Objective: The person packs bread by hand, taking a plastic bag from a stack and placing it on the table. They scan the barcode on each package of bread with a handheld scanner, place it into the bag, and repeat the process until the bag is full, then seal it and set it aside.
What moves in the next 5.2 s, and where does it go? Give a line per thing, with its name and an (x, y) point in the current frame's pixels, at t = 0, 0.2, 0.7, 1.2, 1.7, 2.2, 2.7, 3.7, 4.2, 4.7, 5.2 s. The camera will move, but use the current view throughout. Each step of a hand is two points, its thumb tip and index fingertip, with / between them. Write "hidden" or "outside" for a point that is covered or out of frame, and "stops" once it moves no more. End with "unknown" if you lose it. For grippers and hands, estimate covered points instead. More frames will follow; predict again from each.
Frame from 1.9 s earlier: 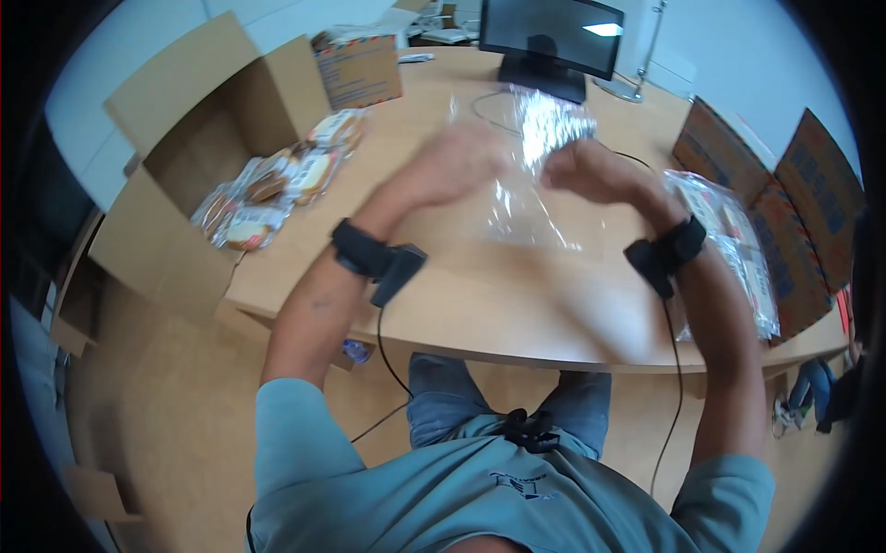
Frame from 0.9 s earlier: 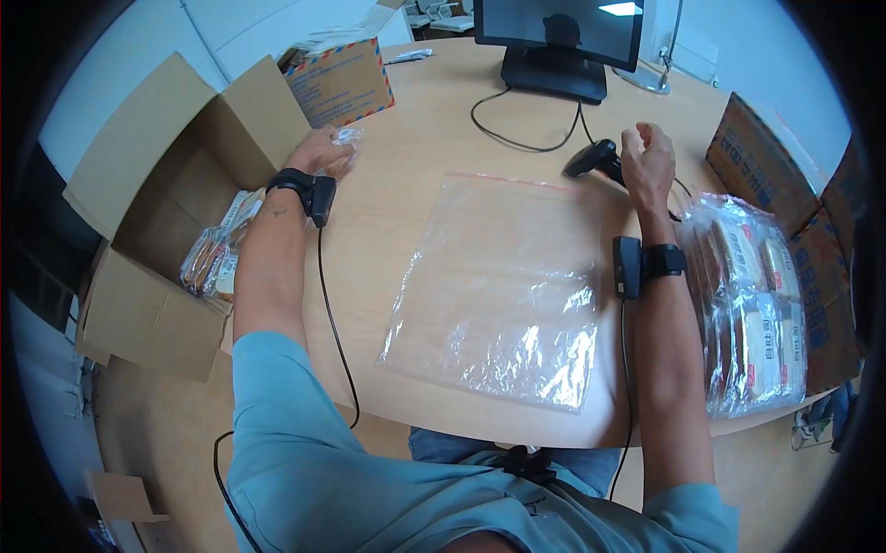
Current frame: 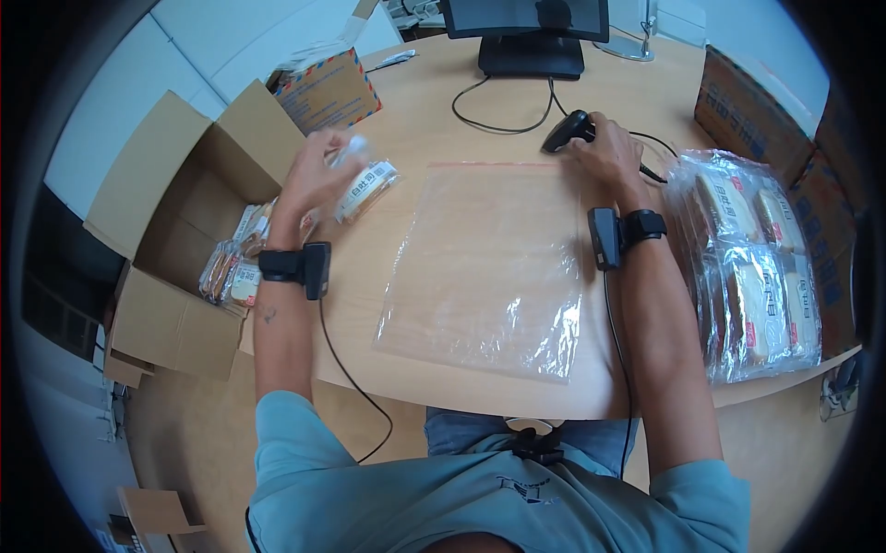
clear plastic zip bag: (487, 270) (487, 270) (487, 270) (487, 270) (487, 270) (487, 270) (501, 267) (517, 281) stops
black handheld barcode scanner: (579, 133) (582, 133) (553, 103) (542, 116) (576, 130) (582, 137) stops
wrapped bread slice: (342, 156) (404, 153) (476, 174) (479, 174) (446, 151) (478, 157) (502, 195) (471, 128) (486, 202) (459, 222) (455, 239)
left hand: (363, 176)/(345, 152) (372, 115)/(417, 118) (439, 131)/(481, 134) (443, 134)/(486, 137) (423, 103)/(459, 113) (496, 148)/(454, 101) (440, 192)/(438, 173) (449, 183)/(455, 174) (451, 179)/(451, 169) stops
right hand: (579, 140)/(593, 124) (580, 146)/(594, 135) (551, 122)/(572, 102) (551, 135)/(561, 115) (583, 144)/(590, 129) (485, 134)/(490, 142) (523, 160)/(522, 172) (501, 94)/(497, 98) (481, 159)/(485, 161) (458, 158)/(466, 171) (452, 178)/(456, 184)

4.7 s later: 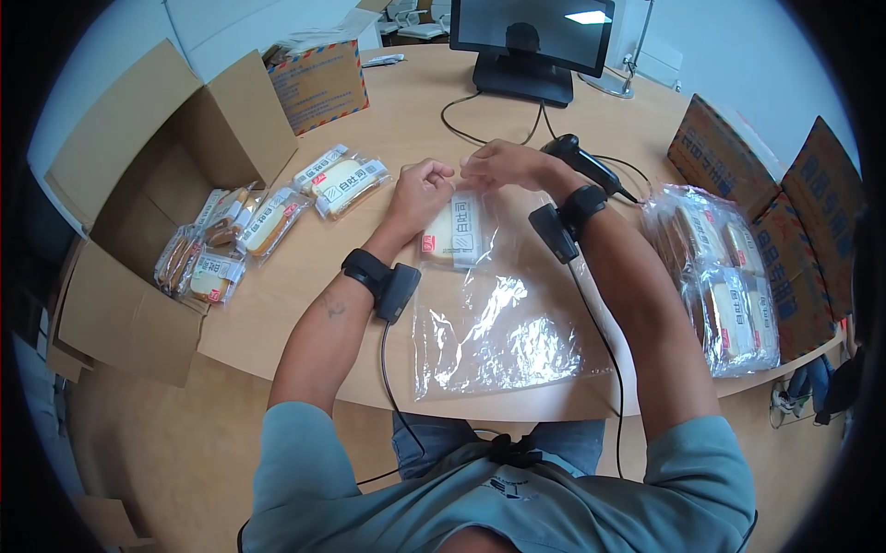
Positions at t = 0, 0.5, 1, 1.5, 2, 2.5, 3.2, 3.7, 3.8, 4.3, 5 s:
black handheld barcode scanner: (581, 160) (581, 160) (568, 154) (576, 155) (585, 119) (585, 148) (588, 156) (592, 168) stops
wrapped bread slice: (352, 187) (352, 187) (355, 180) (400, 129) (489, 155) (490, 146) (525, 145) (500, 116) (487, 131) (518, 166) (524, 204)
left hand: (449, 185)/(448, 176) (451, 182)/(451, 177) (367, 194)/(359, 167) (371, 117)/(404, 108) (468, 129)/(504, 138) (469, 120)/(496, 132) (535, 172)/(499, 106) (474, 193)/(473, 182) (474, 195)/(476, 181) (466, 190)/(469, 176) (471, 193)/(469, 174)
right hand: (462, 166)/(465, 179) (457, 184)/(455, 191) (576, 142)/(582, 127) (572, 169)/(586, 158) (560, 138)/(578, 124) (574, 159)/(583, 149) (542, 129)/(537, 135) (530, 107)/(527, 106) (514, 119)/(511, 119) (538, 133)/(530, 132) (546, 172)/(539, 169)

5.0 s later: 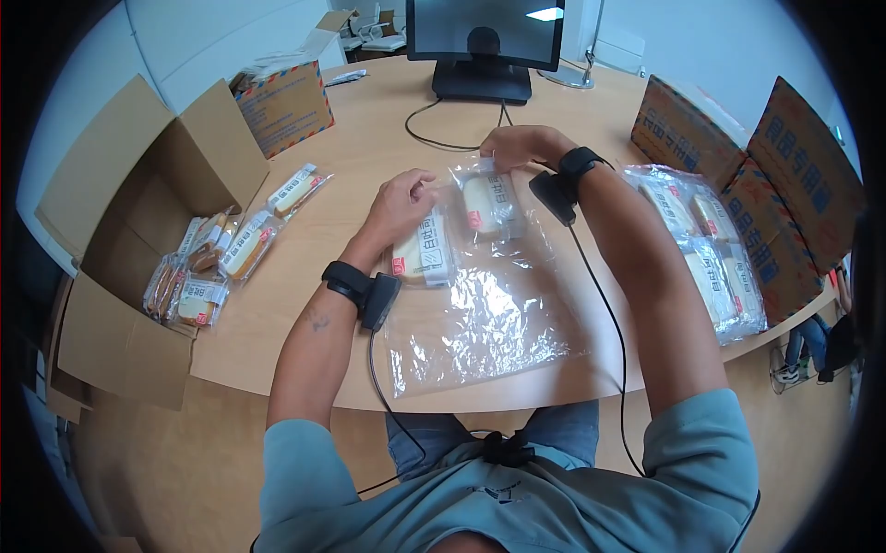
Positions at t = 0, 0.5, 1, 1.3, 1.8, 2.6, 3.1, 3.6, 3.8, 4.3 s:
black handheld barcode scanner: (520, 152) (520, 152) (520, 152) (536, 140) (546, 137) (504, 112) (473, 121) (511, 144) (515, 151) (541, 155)
wrapped bread slice: (486, 202) (508, 229) (510, 244) stops
wrapped bread slice: (295, 191) (295, 191) (295, 191) (302, 180) (359, 172) (430, 154) (428, 156) (413, 142) (411, 138) (449, 140)
left hand: (433, 197)/(430, 178) (433, 194)/(424, 186) (399, 168)/(384, 162) (324, 182)/(316, 179) (368, 185)/(362, 162) (399, 136)/(438, 133) (400, 130)/(436, 132) (391, 121)/(413, 113) (397, 126)/(407, 111) (456, 174)/(441, 125)
right hand: (506, 168)/(499, 167) (480, 179)/(497, 188) (497, 143)/(496, 137) (535, 145)/(542, 132) (529, 155)/(546, 148) (489, 138)/(509, 117) (478, 143)/(489, 115) (531, 157)/(534, 148) (529, 164)/(538, 155) (465, 128)/(462, 134)

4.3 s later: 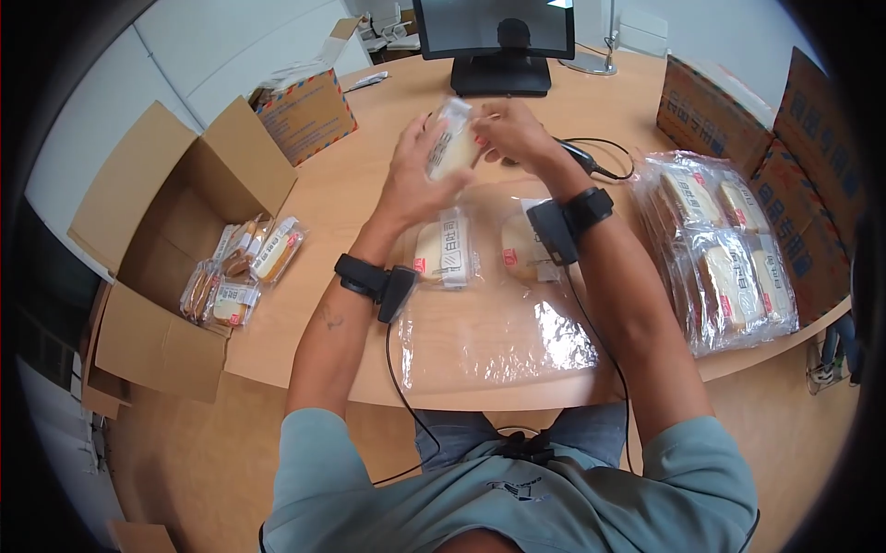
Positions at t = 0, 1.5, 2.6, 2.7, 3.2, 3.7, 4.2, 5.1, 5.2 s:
black handheld barcode scanner: (574, 156) (574, 156) (574, 156) (568, 154) (536, 141) (537, 117) (510, 111) (536, 132) (541, 139)
wrapped bread slice: (453, 141) (446, 213) (441, 243) stops
wrapped bread slice: (278, 250) (278, 250) (278, 250) (278, 250) (282, 245) (378, 175) (456, 161) (442, 141) (438, 135)
left hand: (465, 174)/(447, 125) (417, 198)/(419, 201) (416, 199)/(418, 199) (393, 189)/(393, 183) (296, 250)/(296, 234) (355, 159)/(364, 151) (434, 132)/(449, 131) (422, 129)/(434, 125) (415, 123)/(429, 119)
right hand: (471, 126)/(470, 132) (451, 183)/(460, 188) (455, 187)/(456, 187) (461, 159)/(460, 157) (551, 148)/(562, 123) (546, 134)/(559, 128) (514, 134)/(535, 114) (560, 147)/(561, 138) (561, 153)/(562, 141)

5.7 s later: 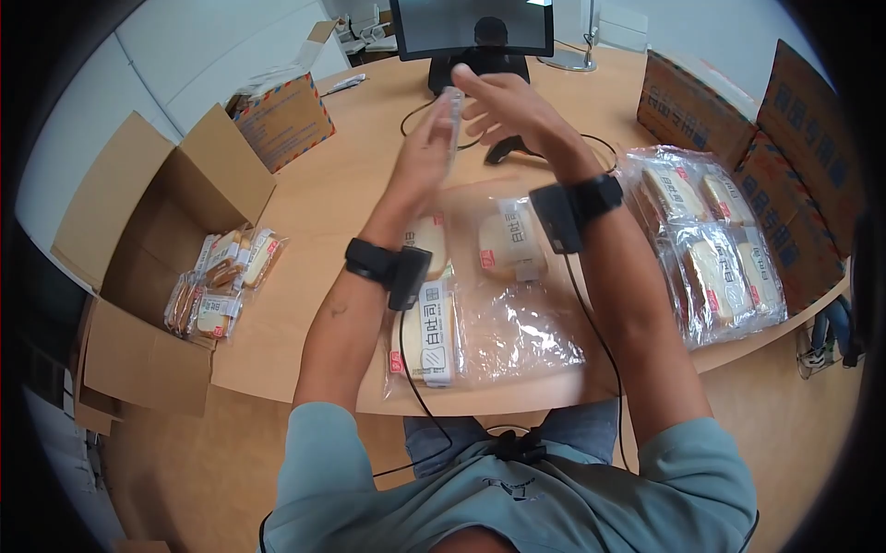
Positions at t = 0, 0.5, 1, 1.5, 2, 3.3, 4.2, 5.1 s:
wrapped bread slice: (451, 127) (465, 108) (455, 136) (482, 169) (490, 221) (498, 228) stops
left hand: (448, 117)/(451, 102) (438, 189)/(438, 182) (439, 194)/(439, 189) (442, 189)/(439, 193) (437, 188)/(431, 190) (403, 191)/(393, 194) (478, 193)/(468, 184) (479, 172)/(476, 175)
right hand: (453, 80)/(468, 98) (496, 84)/(486, 85) (480, 103)/(470, 111) (494, 129)/(488, 136) (500, 173)/(492, 180) (509, 178)/(523, 176) (507, 166)/(509, 165) (525, 171)/(526, 173)

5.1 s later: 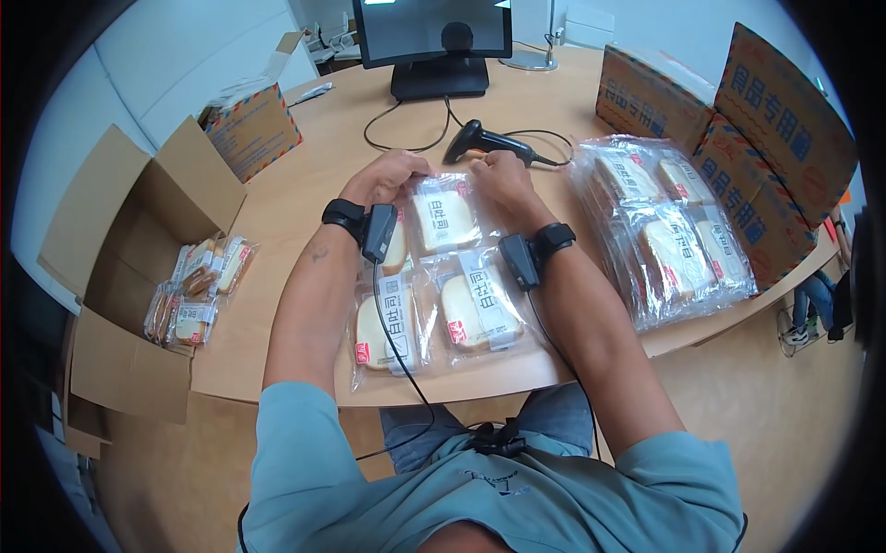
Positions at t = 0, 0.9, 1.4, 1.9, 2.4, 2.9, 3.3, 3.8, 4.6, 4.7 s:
clear plastic zip bag: (440, 274) (443, 274) (435, 282) (435, 278) (435, 276) (418, 241) (427, 140) (714, 193) (670, 222) (668, 224)
wrapped bread slice: (386, 328) (386, 328) (386, 328) (386, 328) (386, 328) (369, 329) (378, 506) (735, 327) (680, 253) (680, 254)
wrapped bread slice: (478, 304) (478, 304) (478, 304) (478, 304) (478, 304) (467, 311) (540, 402) (779, 276) (730, 257) (730, 260)
wrapped bread slice: (392, 238) (392, 238) (392, 238) (392, 238) (392, 238) (361, 206) (322, 119) (703, 128) (639, 172) (638, 171)
wrapped bread slice: (444, 216) (444, 216) (444, 216) (444, 216) (444, 216) (451, 184) (522, 74) (777, 131) (694, 170) (692, 173)
left hand: (435, 171)/(432, 174) (452, 182)/(455, 182) (369, 184)/(355, 184) (371, 202)/(364, 210) (367, 201)/(364, 196) (331, 145)/(333, 138) (256, 26)/(261, 10) (653, 54)/(646, 37) (595, 132)/(581, 118) (589, 134)/(570, 117)
right hand: (480, 167)/(482, 169) (478, 171)/(481, 176) (479, 176)/(481, 177) (478, 178)/(482, 180) (480, 175)/(478, 176) (482, 124)/(482, 111) outside (756, 55)/(744, 44) (687, 142)/(686, 143) (685, 153)/(684, 157)

